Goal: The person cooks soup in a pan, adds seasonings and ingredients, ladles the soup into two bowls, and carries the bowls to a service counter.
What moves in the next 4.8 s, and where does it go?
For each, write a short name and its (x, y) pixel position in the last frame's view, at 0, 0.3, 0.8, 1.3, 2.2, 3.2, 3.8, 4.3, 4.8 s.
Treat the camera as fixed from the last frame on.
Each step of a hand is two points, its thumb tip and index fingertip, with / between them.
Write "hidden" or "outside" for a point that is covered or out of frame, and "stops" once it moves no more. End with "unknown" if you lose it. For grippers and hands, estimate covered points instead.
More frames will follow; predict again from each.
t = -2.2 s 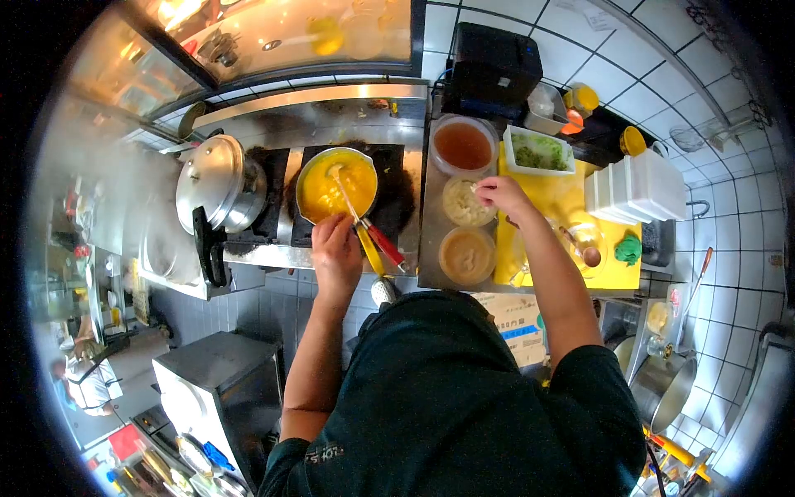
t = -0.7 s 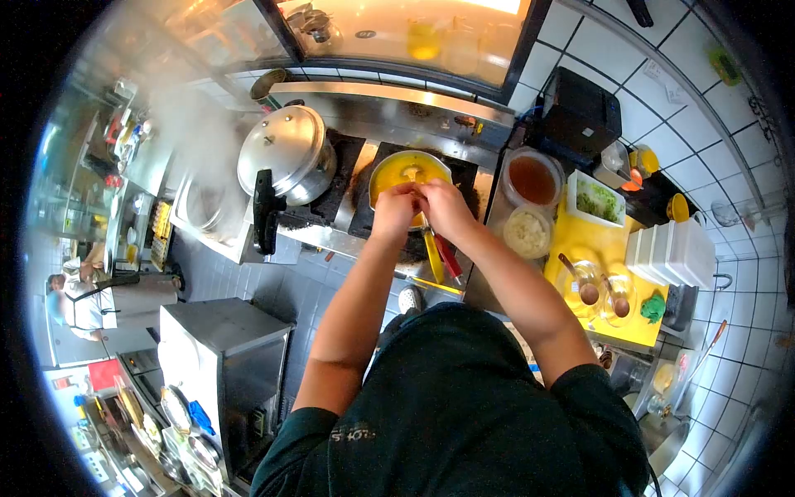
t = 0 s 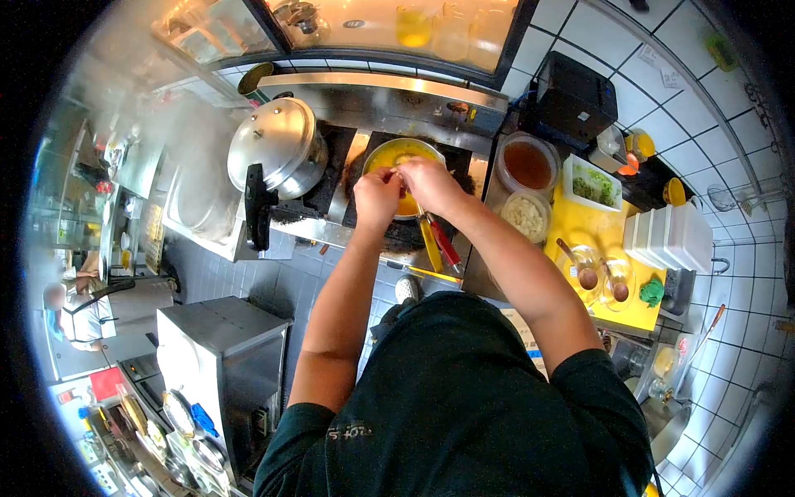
metal ladle with yellow handle: (422, 220) (422, 220) (422, 220) (422, 220) (371, 242) (393, 239) (405, 245) (559, 245) (676, 445)
left hand: (398, 174)/(397, 176) (389, 171)/(388, 169) (388, 183)/(387, 180) (378, 253)/(381, 232) (365, 272)/(368, 263) (400, 281)/(404, 264) (419, 302)/(423, 292) (553, 337)/(559, 303) (673, 453)/(675, 453)
right hand: (405, 178)/(404, 176) (402, 172)/(395, 166) (405, 167)/(401, 162) (405, 172)/(399, 166) (462, 255)/(468, 234) (491, 275)/(493, 254) (545, 327)/(547, 308) (565, 372)/(571, 358) (587, 437)/(594, 430)

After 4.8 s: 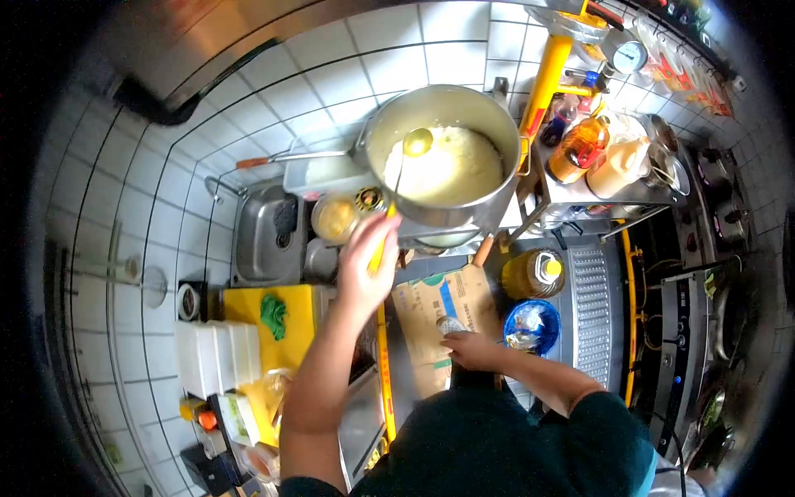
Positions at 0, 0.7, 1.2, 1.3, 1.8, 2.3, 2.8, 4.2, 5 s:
metal ladle with yellow handle: (393, 205) (444, 131) (445, 147) (444, 147) (275, 349) outside outside outside outside
left hand: (394, 238)/(396, 223) (433, 133)/(435, 133) (416, 146)/(419, 148) (414, 148)/(418, 150) (271, 415)/(268, 398) outside outside outside outside
right hand: (452, 356)/(443, 343) (495, 313)/(491, 299) (486, 307)/(480, 295) (479, 309)/(473, 298) (400, 366)/(400, 366) (376, 481)/(377, 476) outside/(367, 493) (280, 425)/(274, 412) (283, 419)/(275, 406)

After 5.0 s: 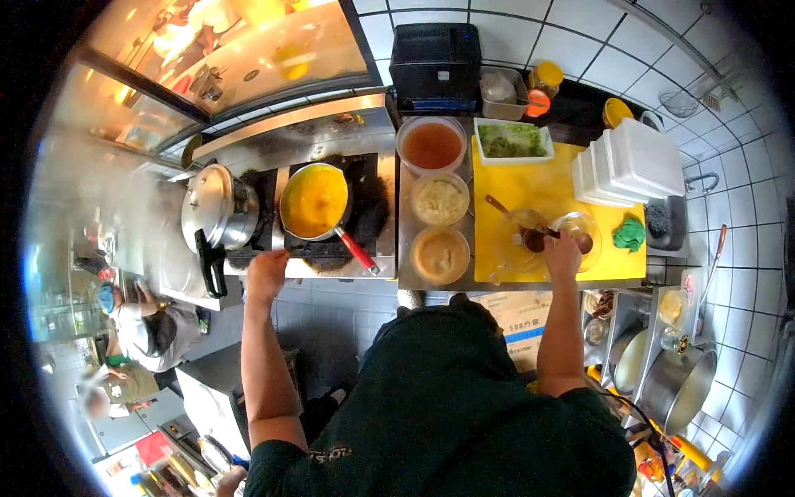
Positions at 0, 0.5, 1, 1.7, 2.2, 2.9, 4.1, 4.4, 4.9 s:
metal ladle with yellow handle: (291, 236) (302, 245) (298, 244) (316, 228) (328, 228) (438, 258) (309, 233) (301, 247) (314, 252)
clear plastic jug of white liquid: hidden hidden hidden hidden hidden hidden (494, 302) (430, 238) (388, 187)
left hand: (292, 248)/(290, 255) (286, 252)/(289, 260) (282, 250)/(281, 260) (324, 252)/(317, 248) (345, 264)/(332, 245) (447, 353)/(456, 326) (311, 234)/(316, 235) (305, 281)/(303, 267) (329, 292)/(311, 273)
right hand: (548, 237)/(562, 229) (555, 233)/(585, 216) (583, 261)/(613, 262) (587, 318)/(600, 327) (555, 307)/(552, 308) (548, 267)/(550, 268) (527, 304)/(521, 310) (467, 238)/(472, 247) (418, 187)/(425, 196)

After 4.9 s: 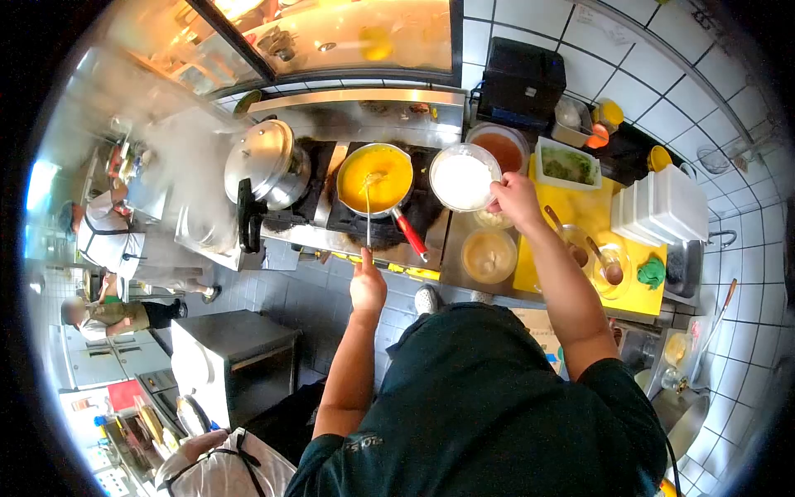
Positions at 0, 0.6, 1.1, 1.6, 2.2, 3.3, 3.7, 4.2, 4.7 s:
metal ladle with yellow handle: (369, 226) (374, 226) (403, 222) (425, 244) (429, 236) (377, 217) (354, 213) (362, 208) (396, 222)
clear plastic jug of white liquid: (465, 178) (453, 183) (451, 182) (458, 179) (445, 180) (437, 184) (433, 189) (574, 250) (610, 365)
left hand: (374, 269)/(361, 246) (375, 271)/(380, 253) (389, 334)/(411, 276) (413, 308)/(425, 282) (422, 286)/(431, 263) (354, 247)/(361, 229) (312, 241)/(325, 227) (369, 245)/(370, 225) (430, 261)/(417, 227)
right hand: (492, 184)/(496, 194) (478, 190)/(481, 198) (475, 188)/(479, 197) (477, 193)/(479, 202) (465, 191)/(472, 201) (458, 192)/(462, 201) (452, 200)/(455, 207) (594, 275)/(593, 273) (601, 383)/(609, 381)

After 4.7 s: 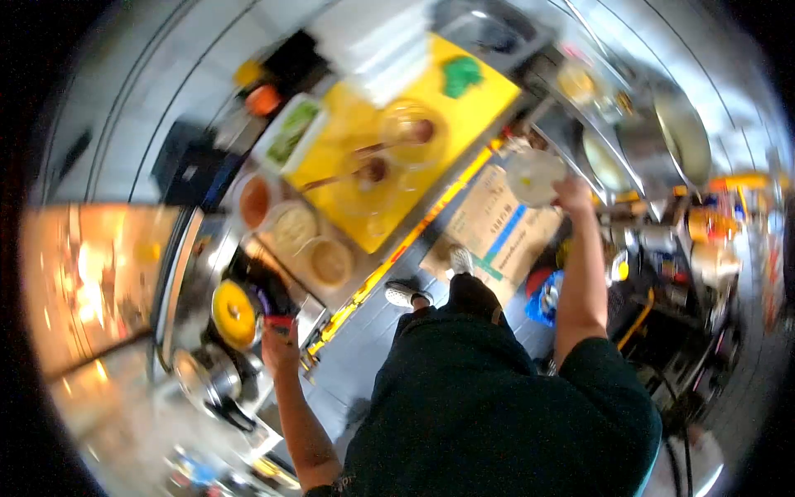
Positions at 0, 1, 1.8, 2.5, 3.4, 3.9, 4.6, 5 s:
clear seasoning jar: (256, 80) (256, 80) (256, 80) hidden (209, 217) (228, 336) (235, 357) (237, 360)
yellow jar lid: (247, 73) (247, 73) (247, 73) hidden hidden (215, 307) (227, 285) (239, 274)
left hand: (294, 326)/(265, 319) (368, 373)/(345, 371) (324, 336)/(322, 338) (395, 387)/(394, 390) (244, 328)/(195, 344) (255, 333)/(213, 343) (261, 355)/(223, 362) unknown
right hand: (548, 199)/(553, 189) (453, 178)/(455, 172) (382, 336)/(359, 341) (249, 79)/(247, 67) (175, 198)/(189, 176) (215, 327)/(216, 310) (205, 282)/(209, 289) (239, 286)/(223, 279)

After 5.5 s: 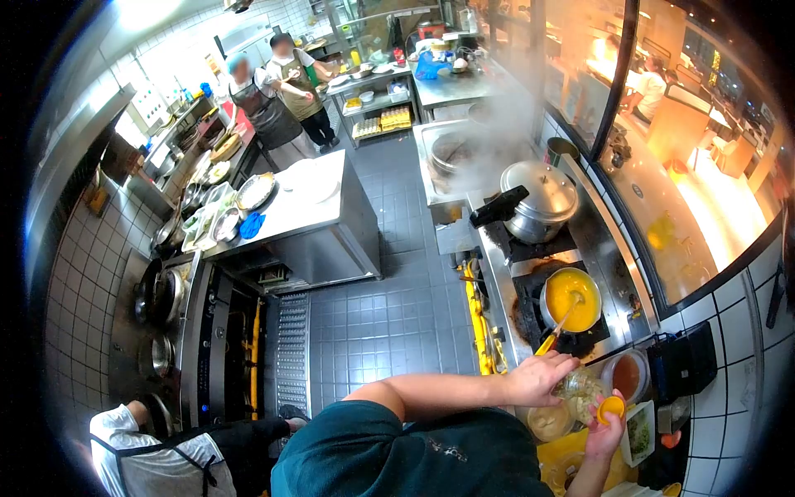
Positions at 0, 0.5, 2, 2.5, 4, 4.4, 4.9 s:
clear seasoning jar: (576, 383) (575, 382) (568, 355) (575, 282) (585, 272) (597, 292) (607, 279)
yellow jar lid: (611, 410) (610, 409) (628, 423) (624, 468) (628, 473) stops
left hand: (556, 399)/(577, 360) (556, 398)/(577, 360) (563, 366)/(583, 341) (566, 290)/(593, 277) (579, 285)/(600, 266) (593, 295)/(614, 291) (606, 285)/(622, 275)
right hand: (609, 411)/(618, 391) (611, 411)/(618, 390) (621, 429)/(628, 408) (615, 470)/(625, 453) (618, 475)/(630, 460) stops

